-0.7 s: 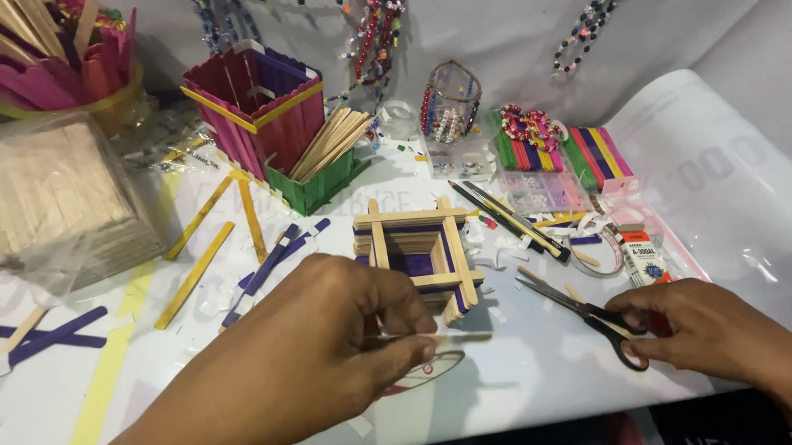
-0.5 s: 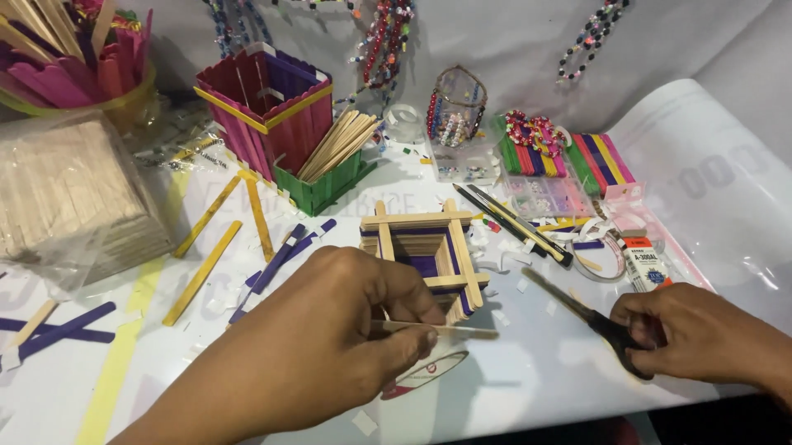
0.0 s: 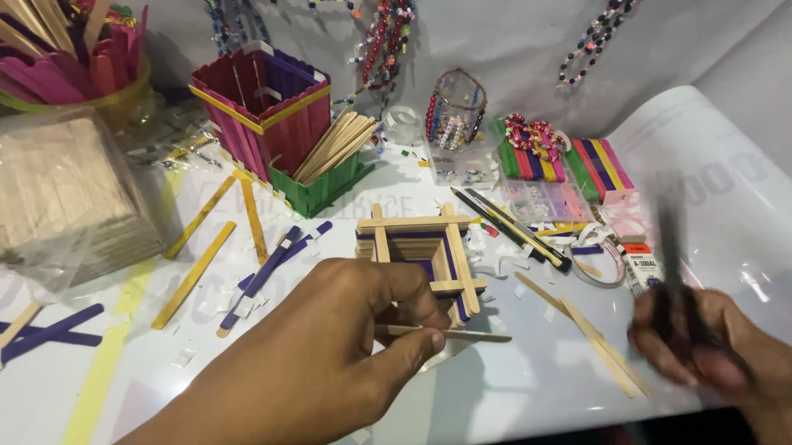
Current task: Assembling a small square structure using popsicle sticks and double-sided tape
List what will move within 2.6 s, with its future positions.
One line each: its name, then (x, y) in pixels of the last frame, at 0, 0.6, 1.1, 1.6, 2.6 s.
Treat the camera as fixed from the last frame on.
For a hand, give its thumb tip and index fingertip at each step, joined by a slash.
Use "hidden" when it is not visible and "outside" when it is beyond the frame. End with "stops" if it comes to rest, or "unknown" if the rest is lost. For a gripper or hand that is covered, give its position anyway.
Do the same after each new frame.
black-handled scissors: (674, 290) (611, 400) (586, 363) (579, 368) (558, 369)
plain wooden popsicle stick: (445, 334) (457, 345) (455, 355) (458, 355) (465, 360)
roll of white double-sided tape: (433, 354) (437, 388) (436, 415) (440, 414) (445, 414)
left hand: (437, 333)/(437, 351) (447, 347)/(447, 357) (435, 351)/(446, 365) (430, 353)/(452, 363) (445, 352)/(455, 360)
right hand: (706, 357)/(632, 321) outside/(606, 400) outside/(587, 368) (630, 419)/(573, 386) (604, 422)/(565, 392)

